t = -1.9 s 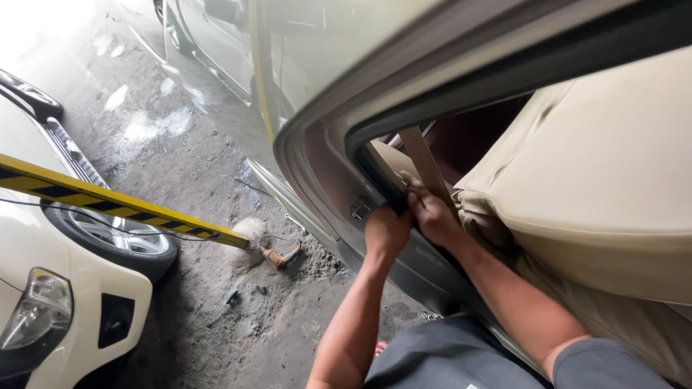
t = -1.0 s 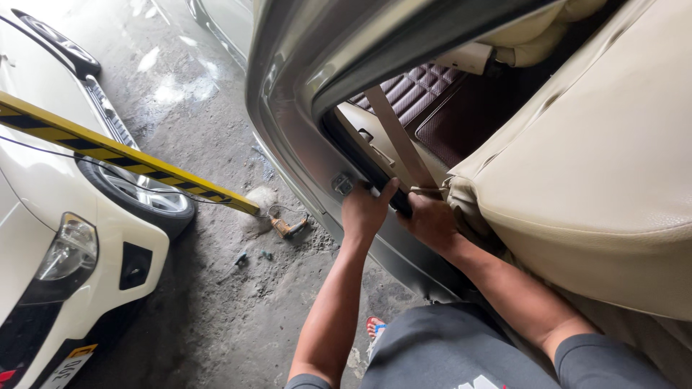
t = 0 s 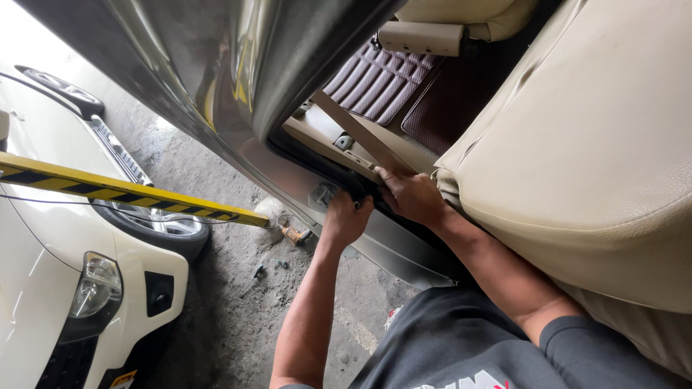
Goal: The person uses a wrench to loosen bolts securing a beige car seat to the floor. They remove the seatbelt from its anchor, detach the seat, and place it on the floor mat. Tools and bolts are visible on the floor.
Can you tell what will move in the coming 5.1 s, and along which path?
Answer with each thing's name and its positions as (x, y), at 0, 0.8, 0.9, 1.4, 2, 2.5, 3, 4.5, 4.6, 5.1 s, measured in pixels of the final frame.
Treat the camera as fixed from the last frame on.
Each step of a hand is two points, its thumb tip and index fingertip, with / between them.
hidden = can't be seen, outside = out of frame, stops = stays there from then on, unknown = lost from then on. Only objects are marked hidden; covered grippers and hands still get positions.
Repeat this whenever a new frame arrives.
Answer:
black rubber door seal: (316, 164) (318, 162) (314, 161) (330, 173) (327, 174) (328, 176) (323, 169) (308, 160) (308, 160) (336, 167)
left hand: (371, 198)/(364, 197) (372, 194)/(364, 192) (371, 193)/(365, 193) (393, 196)/(356, 186) (383, 200)/(358, 183) (384, 198)/(361, 180) (382, 201)/(358, 184) (386, 204)/(375, 199) (385, 204)/(373, 195) (407, 222)/(403, 220)
right hand: (383, 190)/(379, 167) (396, 202)/(387, 187) (397, 221)/(399, 199) (393, 218)/(401, 217) (404, 202)/(406, 187) (405, 200)/(405, 183) (375, 187)/(379, 163) (344, 190)/(362, 175) (349, 186)/(366, 168) (372, 215)/(391, 209)

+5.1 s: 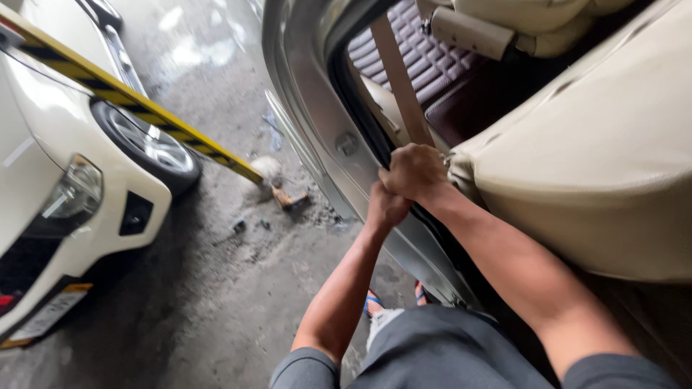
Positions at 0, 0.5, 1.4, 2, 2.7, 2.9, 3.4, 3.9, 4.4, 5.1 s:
black rubber door seal: (365, 121) (530, 207) (356, 142) (329, 114) (324, 82) (331, 76) (331, 77) (327, 81) stops
beige plastic trim panel: (381, 113) (381, 113) (381, 113) (373, 103) (378, 113) (383, 118) (370, 103) (368, 99) stops
left hand: (416, 191)/(411, 189) (458, 311)/(451, 304) (471, 230)/(462, 196) (344, 117)/(307, 95) (345, 85)/(288, 38) (353, 85)/(283, 28) (359, 83)/(281, 27) (358, 83)/(301, 47) (358, 83)/(308, 52) (354, 82)/(312, 52)
right hand: (386, 175)/(404, 175) (592, 318)/(609, 320) (408, 198)/(426, 162) (366, 111)/(366, 85) (391, 147)/(382, 100) (397, 156)/(411, 118) (398, 155)/(399, 132) (410, 156)/(396, 131) (413, 158)/(397, 129) (395, 158)/(396, 128)

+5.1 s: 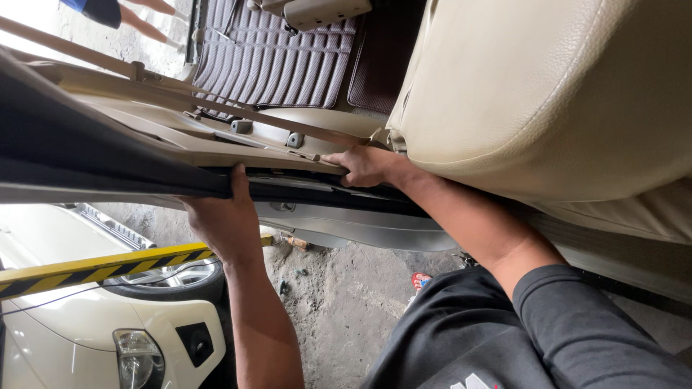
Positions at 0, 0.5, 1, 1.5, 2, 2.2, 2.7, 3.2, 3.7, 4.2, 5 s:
black rubber door seal: (222, 184) (248, 190) (264, 210) (253, 206) (254, 207) (257, 210) (261, 206) stops
steel wrench: hidden hidden (326, 219) (350, 220) (347, 210) (349, 208) (346, 217) (347, 213) stops
left hand: (240, 166)/(182, 172) (239, 168)/(200, 172) (319, 193)/(314, 204) (313, 155)/(329, 166) (318, 144)/(336, 162) (317, 142)/(334, 161) (321, 151)/(337, 167) (320, 151)/(337, 166) (321, 150)/(341, 166) (323, 149)/(342, 164) (315, 148)/(327, 158)
right hand: (340, 182)/(322, 153) (393, 209)/(395, 187) (378, 219)/(382, 202) (378, 216)/(378, 200) (380, 216)/(377, 204) (378, 216)/(378, 203) (381, 216)/(382, 200) (381, 214)/(378, 197) (378, 212)/(373, 194) (380, 213)/(377, 196) (378, 213)/(377, 206)

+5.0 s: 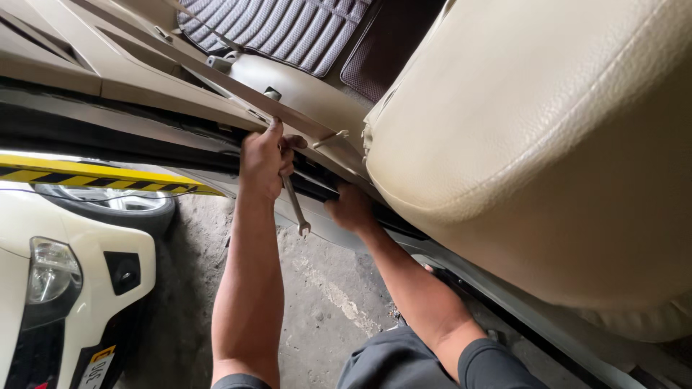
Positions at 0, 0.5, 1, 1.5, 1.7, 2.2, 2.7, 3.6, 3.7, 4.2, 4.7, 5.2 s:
black rubber door seal: (208, 159) (211, 160) (211, 157) (213, 158) (214, 155) (218, 173) (224, 174) (196, 157) stops
steel wrench: (292, 198) (294, 197) (294, 196) (297, 201) (282, 213) (231, 198) (361, 244) hidden hidden hidden hidden hidden
beige plastic trim panel: (211, 106) (217, 107) (211, 106) (209, 107) (212, 108) (219, 110) (219, 110) (209, 104) (207, 101) (218, 107) (225, 115) (229, 115)
left hand: (274, 119)/(285, 133) (280, 119)/(290, 138) (279, 119)/(294, 133) (280, 123)/(291, 137) (288, 135)/(293, 150) (294, 173)/(304, 141) (357, 202)/(359, 187) (301, 168)/(296, 130) (302, 165)/(291, 131) (302, 147)/(293, 145) (294, 142)/(286, 144) (294, 142)/(287, 141)
right hand: (328, 206)/(331, 197) (327, 203)/(329, 180) (329, 205)/(334, 186) (330, 203)/(337, 185) (333, 207)/(341, 189) (324, 199)/(339, 164) (364, 244)/(361, 238) (383, 223)/(390, 211) (361, 205)/(373, 190) (352, 180)/(361, 169) (325, 206)/(336, 184) (317, 199)/(326, 179)

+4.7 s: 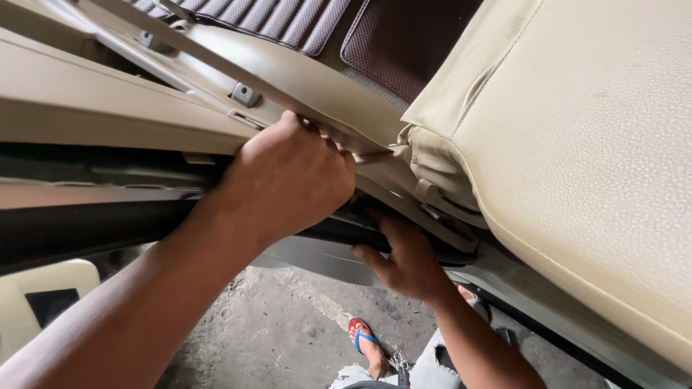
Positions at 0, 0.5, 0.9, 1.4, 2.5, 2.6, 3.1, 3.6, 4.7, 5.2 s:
beige plastic trim panel: (189, 124) (196, 125) (193, 137) (244, 123) (207, 141) (205, 145) (205, 130) (201, 117) (205, 107) (199, 124)
left hand: (317, 164)/(302, 169) (317, 165)/(305, 165) (317, 174)/(309, 161) (325, 180)/(308, 161) (308, 186)/(301, 174) (314, 183)/(304, 173) (318, 168)/(306, 164) (321, 162)/(307, 167) (355, 176)/(349, 173) (312, 163)/(300, 167)
right hand: (358, 250)/(367, 214) (346, 242)/(352, 209) (345, 245)/(349, 213) (352, 248)/(365, 223) (345, 237)/(368, 226) (346, 240)/(371, 232) (368, 215)/(368, 230) (350, 197)/(363, 187) (364, 198)/(363, 186) (388, 202)/(389, 184)

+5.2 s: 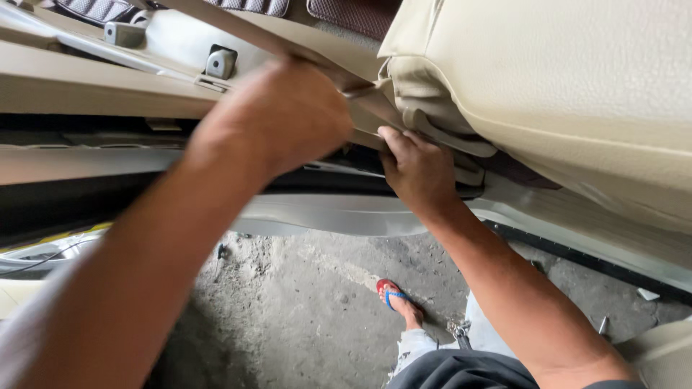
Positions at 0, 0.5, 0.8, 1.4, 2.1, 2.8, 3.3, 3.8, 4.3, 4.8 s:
beige plastic trim panel: (173, 95) (165, 95) (205, 75) (219, 104) (227, 115) (226, 106) (225, 100) (214, 92) (183, 108) (164, 85)
left hand: (295, 115)/(285, 122) (266, 131)/(263, 106) (258, 126)/(250, 113) (307, 126)/(289, 92) (310, 134)/(297, 107) (317, 127)/(289, 101) (296, 132)/(289, 101) (293, 119)/(276, 110) (297, 127)/(283, 131) (301, 127)/(288, 136)
right hand: (383, 146)/(380, 126) (380, 154)/(379, 126) (389, 151)/(381, 126) (393, 145)/(386, 128) (389, 151)/(388, 126) (352, 191)/(355, 168) (343, 186)/(343, 155) (359, 189)/(358, 162) (351, 185)/(367, 178) (446, 165)/(445, 192)

